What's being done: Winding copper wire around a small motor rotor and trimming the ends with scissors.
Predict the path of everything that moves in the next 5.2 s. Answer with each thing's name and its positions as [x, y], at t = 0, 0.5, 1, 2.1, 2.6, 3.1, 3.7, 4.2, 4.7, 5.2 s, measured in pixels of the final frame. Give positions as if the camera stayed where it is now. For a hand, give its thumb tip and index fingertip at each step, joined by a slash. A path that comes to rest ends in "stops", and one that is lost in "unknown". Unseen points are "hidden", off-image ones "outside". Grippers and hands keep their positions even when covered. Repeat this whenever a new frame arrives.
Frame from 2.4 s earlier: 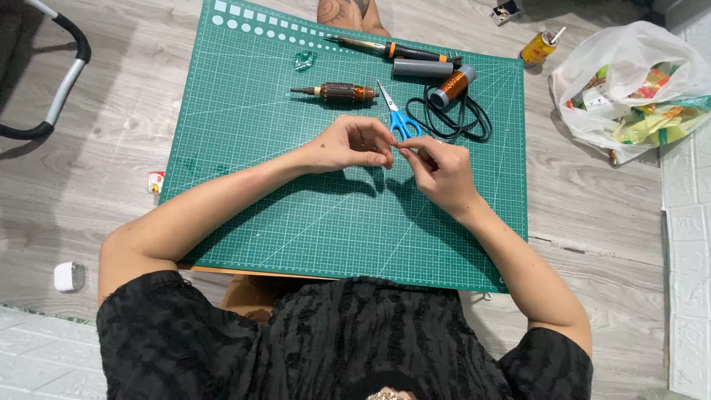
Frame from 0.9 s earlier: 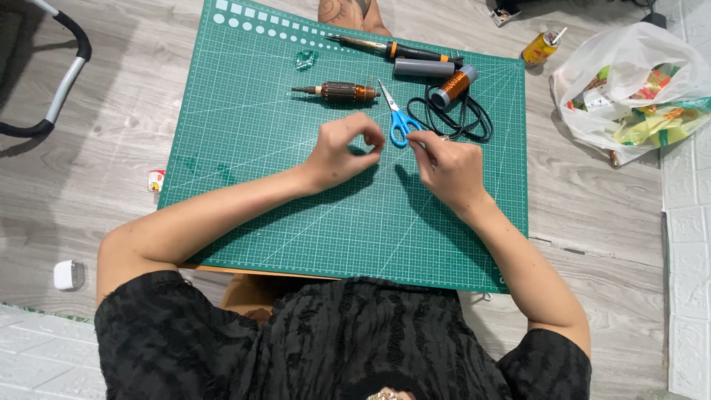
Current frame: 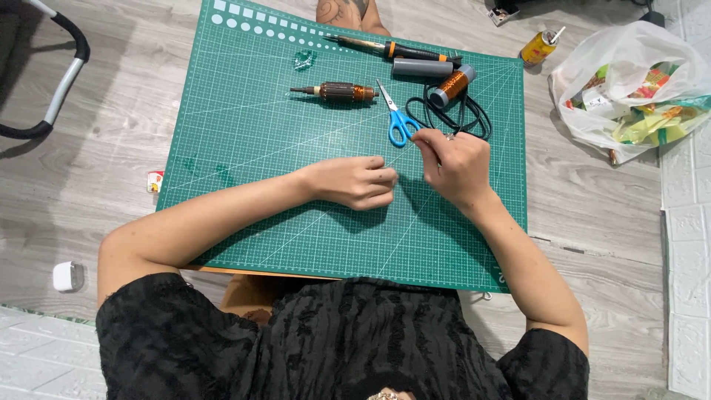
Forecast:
dark ribbed rotor with copper winding: [339, 92] [347, 91] [353, 94] [370, 139] [373, 140] [357, 111] [348, 92] [296, 16] [274, 33] [260, 31]
left hand: [395, 190]/[389, 188] [358, 110]/[354, 73] [358, 110]/[355, 83] [384, 150]/[388, 127] [382, 145]/[385, 132] [371, 114]/[368, 99] [354, 93]/[356, 84] [296, 19]/[300, 5] [273, 31]/[278, 25] [257, 34]/[264, 27]
right hand: [419, 135]/[420, 136] [465, 128]/[458, 114] [404, 148]/[401, 126] [425, 128]/[407, 126] [462, 124]/[445, 115] [534, 91]/[522, 87] [580, 89]/[556, 108] [694, 69]/[664, 90] [687, 120]/[674, 139] [700, 166]/[697, 172]

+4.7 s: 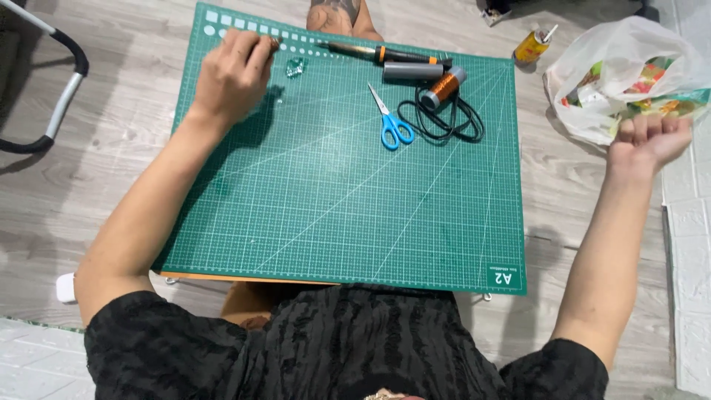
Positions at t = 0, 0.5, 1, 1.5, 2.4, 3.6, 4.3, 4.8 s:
dark ribbed rotor with copper winding: [267, 46] [254, 45] [319, 96] [377, 141] [369, 146] [370, 171] [373, 169] [380, 153]
left hand: [267, 44]/[271, 38] [251, 48]/[257, 40] [368, 116]/[372, 114] [379, 146]/[382, 139] [379, 148]/[381, 140] [385, 187]/[397, 179] [386, 176]/[378, 164] [382, 159]/[385, 138]
right hand: [683, 116]/[672, 136] [702, 162]/[699, 168] [525, 129]/[521, 129] [395, 153]/[395, 151] [408, 149]/[398, 149] [416, 138]/[405, 122] [398, 160]/[397, 163] [392, 166]/[388, 163]

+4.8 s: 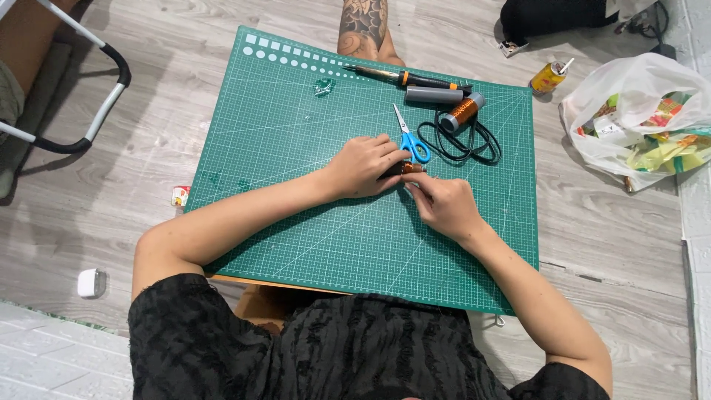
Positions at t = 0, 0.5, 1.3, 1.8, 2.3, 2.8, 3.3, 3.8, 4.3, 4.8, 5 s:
dark ribbed rotor with copper winding: [400, 169] [398, 147] [410, 181] [400, 170] [399, 171] [401, 157] [401, 155] [407, 168] [409, 181] stops
left hand: [402, 175]/[406, 155] [402, 155]/[404, 134] [408, 190]/[421, 175] [410, 182]/[408, 159] [407, 178]/[404, 162] [407, 163]/[405, 149] [411, 166]/[407, 145] [413, 179]/[415, 161] [415, 187]/[419, 182] stops
right hand: [412, 182]/[408, 179] [424, 171]/[405, 160] [431, 165]/[427, 163] [420, 174]/[417, 172] [420, 169]/[410, 165] [419, 173]/[407, 161] [424, 170]/[413, 163] [431, 173]/[421, 159] [426, 172]/[420, 165] [427, 169]/[422, 157] [426, 170]/[423, 164]

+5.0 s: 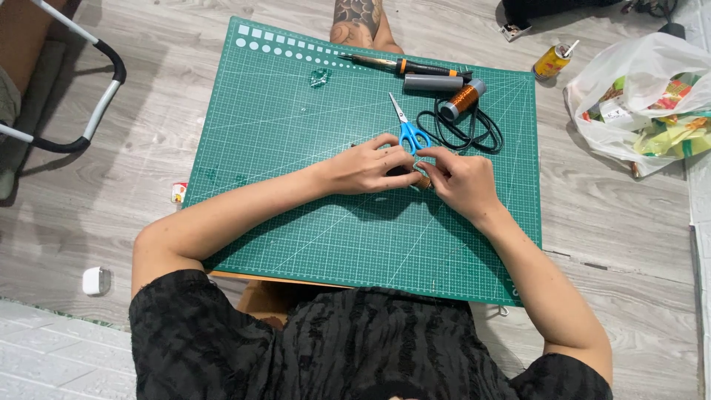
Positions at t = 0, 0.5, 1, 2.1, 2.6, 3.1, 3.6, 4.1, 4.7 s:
dark ribbed rotor with copper winding: [407, 172] [406, 174] [405, 176] [401, 149] [402, 148] [407, 167] [401, 173] [403, 165] [405, 146]
left hand: [410, 181]/[417, 175] [412, 183]/[416, 175] [412, 190]/[414, 178] [407, 157]/[410, 139] [409, 161]/[413, 140] [409, 181]/[421, 162] [405, 180]/[405, 166] [404, 174]/[398, 155] [405, 157]/[401, 135]
right hand: [426, 160]/[422, 154] [428, 159]/[427, 160] [428, 159]/[427, 160] [416, 174]/[411, 173] [419, 168]/[413, 167] [433, 157]/[425, 153] [425, 160]/[425, 160] [425, 158]/[425, 158] [425, 161]/[417, 156]

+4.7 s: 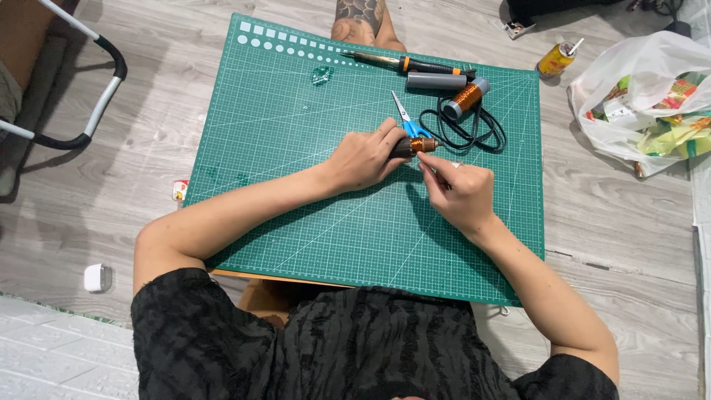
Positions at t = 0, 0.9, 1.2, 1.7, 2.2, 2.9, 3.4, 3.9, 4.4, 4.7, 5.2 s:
dark ribbed rotor with copper winding: [407, 146] [405, 151] [413, 167] [410, 165] [408, 146] [405, 144] [409, 163] [411, 169] [408, 157] stops
left hand: [406, 157]/[403, 134] [407, 165]/[408, 139] [409, 178]/[418, 151] [407, 170]/[411, 150] [406, 158]/[405, 133] [408, 157]/[405, 131] [409, 174]/[415, 146] [409, 176]/[420, 153] [407, 165]/[412, 140] stops
right hand: [427, 161]/[419, 156] [431, 158]/[423, 163] [434, 163]/[425, 156] [436, 157]/[430, 158] [429, 163]/[422, 160] [427, 164]/[415, 171] [437, 167]/[424, 161] [433, 161]/[430, 156] [433, 162]/[427, 161] [430, 164]/[423, 164] [427, 169]/[422, 168]

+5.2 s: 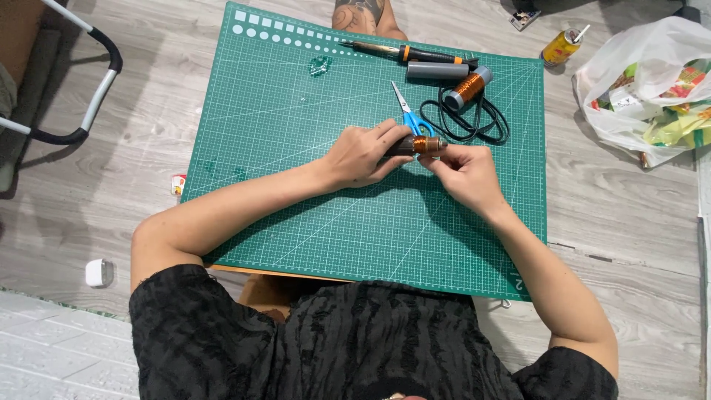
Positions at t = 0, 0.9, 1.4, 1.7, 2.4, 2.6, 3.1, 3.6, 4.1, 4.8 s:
dark ribbed rotor with copper winding: [407, 146] [411, 155] [407, 141] [407, 140] [413, 160] [411, 153] [405, 139] [405, 138] [408, 150] [414, 161]
left hand: [409, 158]/[410, 131] [411, 165]/[415, 139] [408, 153]/[407, 128] [409, 153]/[408, 126] [413, 170]/[421, 143] [411, 162]/[414, 137] [408, 151]/[405, 127] [409, 150]/[406, 124] [411, 162]/[414, 135] [417, 171]/[421, 147]
right hand: [428, 162]/[423, 160] [435, 155]/[431, 153] [424, 161]/[418, 160] [423, 164]/[418, 162] [437, 148]/[437, 143] [436, 151]/[433, 148] [424, 159]/[423, 156] [423, 161]/[422, 156] [424, 158]/[428, 159] [434, 148]/[436, 150]

